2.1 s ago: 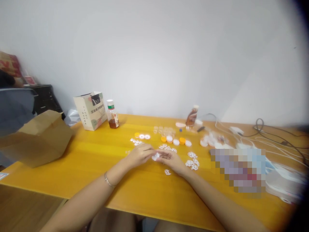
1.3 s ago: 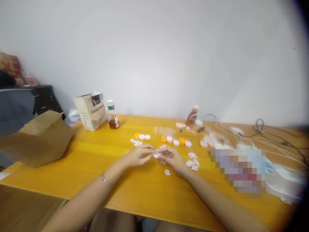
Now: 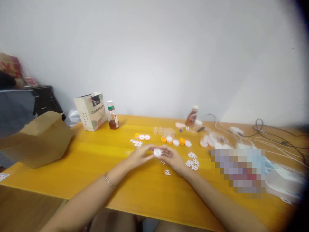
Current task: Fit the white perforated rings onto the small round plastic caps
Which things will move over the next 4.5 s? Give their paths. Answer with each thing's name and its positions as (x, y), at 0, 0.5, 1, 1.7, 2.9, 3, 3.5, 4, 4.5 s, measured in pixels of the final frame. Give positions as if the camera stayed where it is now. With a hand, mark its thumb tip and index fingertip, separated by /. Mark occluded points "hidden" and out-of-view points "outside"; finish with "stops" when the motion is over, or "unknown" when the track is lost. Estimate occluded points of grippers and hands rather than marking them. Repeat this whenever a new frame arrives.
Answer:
white round plastic cap: (157, 152) (167, 143) (167, 144) (163, 146) (163, 149) (163, 149) (163, 148) (163, 149) (163, 151)
orange round plastic cap: (163, 139) (163, 139) (164, 138) (157, 143) (161, 148) (161, 149) (161, 149) (161, 150) (161, 152)
left hand: (155, 156)/(157, 147) (157, 148)/(160, 143) (161, 142)/(163, 143) (156, 145)/(158, 139) (159, 151)/(163, 145) (159, 152)/(163, 146) (160, 153)/(161, 147) (160, 153)/(161, 148) (160, 156)/(162, 150)
right hand: (159, 157)/(158, 148) (166, 146)/(168, 140) (166, 147)/(167, 140) (163, 149)/(163, 142) (161, 153)/(159, 144) (161, 153)/(159, 144) (162, 154)/(161, 141) (164, 155)/(161, 145) (163, 155)/(162, 147)

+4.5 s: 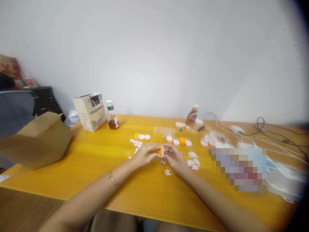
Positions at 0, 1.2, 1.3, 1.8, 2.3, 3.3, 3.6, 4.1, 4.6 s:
orange round plastic cap: (161, 152) (155, 164) (155, 164) stops
white perforated plastic piece: (168, 172) (168, 172) (168, 172) (168, 172) (170, 173) (162, 151) (162, 151) (162, 152) (161, 149)
white perforated plastic piece: hidden hidden hidden hidden (172, 152) (166, 148) (165, 149) (163, 151) (162, 149)
left hand: (160, 156)/(162, 150) (154, 169)/(160, 166) (155, 169)/(161, 166) (165, 175)/(168, 165) (170, 175)/(169, 175) (162, 154)/(164, 153) (161, 154)/(165, 153) (160, 152)/(164, 150) (158, 149)/(161, 147)
right hand: (163, 155)/(162, 147) (177, 146)/(180, 147) (174, 149)/(176, 148) (177, 149)/(179, 147) (170, 151)/(171, 152) (164, 148)/(164, 152) (164, 151)/(165, 151) (162, 152)/(159, 153) (162, 153)/(158, 152)

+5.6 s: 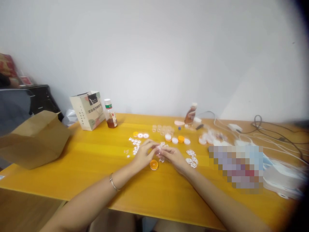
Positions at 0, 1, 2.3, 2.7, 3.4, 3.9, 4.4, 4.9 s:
white perforated plastic piece: (158, 148) (158, 149) (163, 144) (167, 143) (163, 144) (163, 145) (162, 150) (159, 149)
left hand: (157, 148)/(160, 145) (158, 149)/(158, 148) (158, 146)/(160, 146) (156, 151)/(162, 149) (156, 153)/(160, 153) (154, 150)/(153, 151) (157, 146)/(153, 146) (160, 151)/(159, 147)
right hand: (160, 151)/(156, 149) (159, 152)/(158, 151) (165, 146)/(164, 147) (168, 142)/(168, 143) (163, 146)/(165, 148) (162, 147)/(166, 146) (160, 151)/(162, 151) (160, 150)/(158, 150)

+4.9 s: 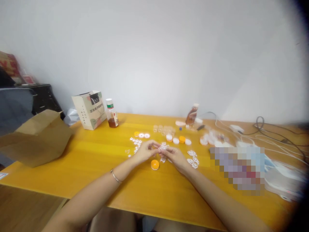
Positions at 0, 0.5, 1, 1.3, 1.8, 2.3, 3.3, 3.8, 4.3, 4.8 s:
orange round plastic cap: (155, 165) (155, 165) (155, 165) (155, 165) (155, 165) (155, 165) (155, 165) (155, 162) (158, 156) (157, 156)
left hand: (161, 151)/(160, 147) (159, 147)/(157, 147) (160, 148)/(160, 146) (159, 148)/(160, 146) (159, 148)/(160, 146) (159, 147)/(159, 145) (158, 145)/(157, 143) (159, 147)/(160, 146) (156, 151)/(157, 150) (157, 149)/(158, 149)
right hand: (162, 150)/(159, 150) (162, 149)/(161, 151) (161, 150)/(159, 153) (160, 152)/(159, 156) (160, 151)/(158, 156) (161, 150)/(158, 154) (158, 155)/(159, 152) (156, 166)/(156, 162) (158, 158)/(159, 157) (158, 156)/(157, 157)

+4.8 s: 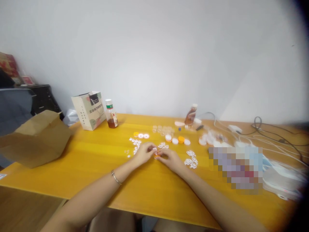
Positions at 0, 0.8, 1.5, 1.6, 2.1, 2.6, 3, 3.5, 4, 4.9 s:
orange round plastic cap: (156, 156) (157, 155) (159, 153) (160, 152) (159, 152) (160, 150) (158, 152) stops
small clear plastic cup: hidden hidden hidden hidden (155, 129) (154, 127) (153, 140) (154, 148) stops
left hand: (156, 150)/(157, 149) (159, 153)/(160, 153) (158, 148)/(159, 147) (159, 149)/(160, 147) (155, 132)/(155, 126) (155, 128)/(155, 126) (153, 142)/(153, 136) (157, 150)/(157, 144) (156, 149)/(156, 144) (156, 148)/(154, 147)
right hand: (157, 157)/(157, 157) (157, 157)/(160, 152) (157, 156)/(158, 148) (157, 155)/(158, 149) (157, 156)/(159, 149) (159, 155)/(158, 148) (157, 155)/(158, 149) (157, 156)/(157, 150) (157, 155)/(162, 148) (157, 155)/(164, 152)

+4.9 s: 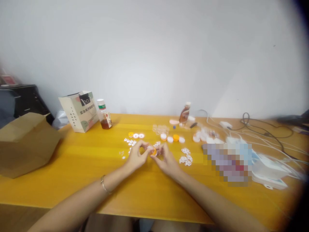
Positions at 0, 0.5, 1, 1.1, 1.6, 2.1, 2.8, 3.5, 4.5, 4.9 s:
white perforated plastic piece: (151, 149) (151, 149) (150, 149) (151, 149) (150, 149) (151, 147) (151, 147) (150, 148) (151, 150) (157, 147)
small clear plastic cup: (150, 149) (151, 147) (150, 149) (150, 149) (150, 149) (151, 146) (151, 147) (150, 147) (151, 149) (157, 147)
left hand: (151, 148)/(149, 147) (148, 146)/(153, 142) (149, 148)/(148, 146) (151, 149)/(149, 148) (152, 150)/(148, 147) (150, 147)/(151, 142) (151, 151)/(153, 142) (151, 152)/(153, 143) (155, 158)/(151, 146) (159, 165)/(155, 146)

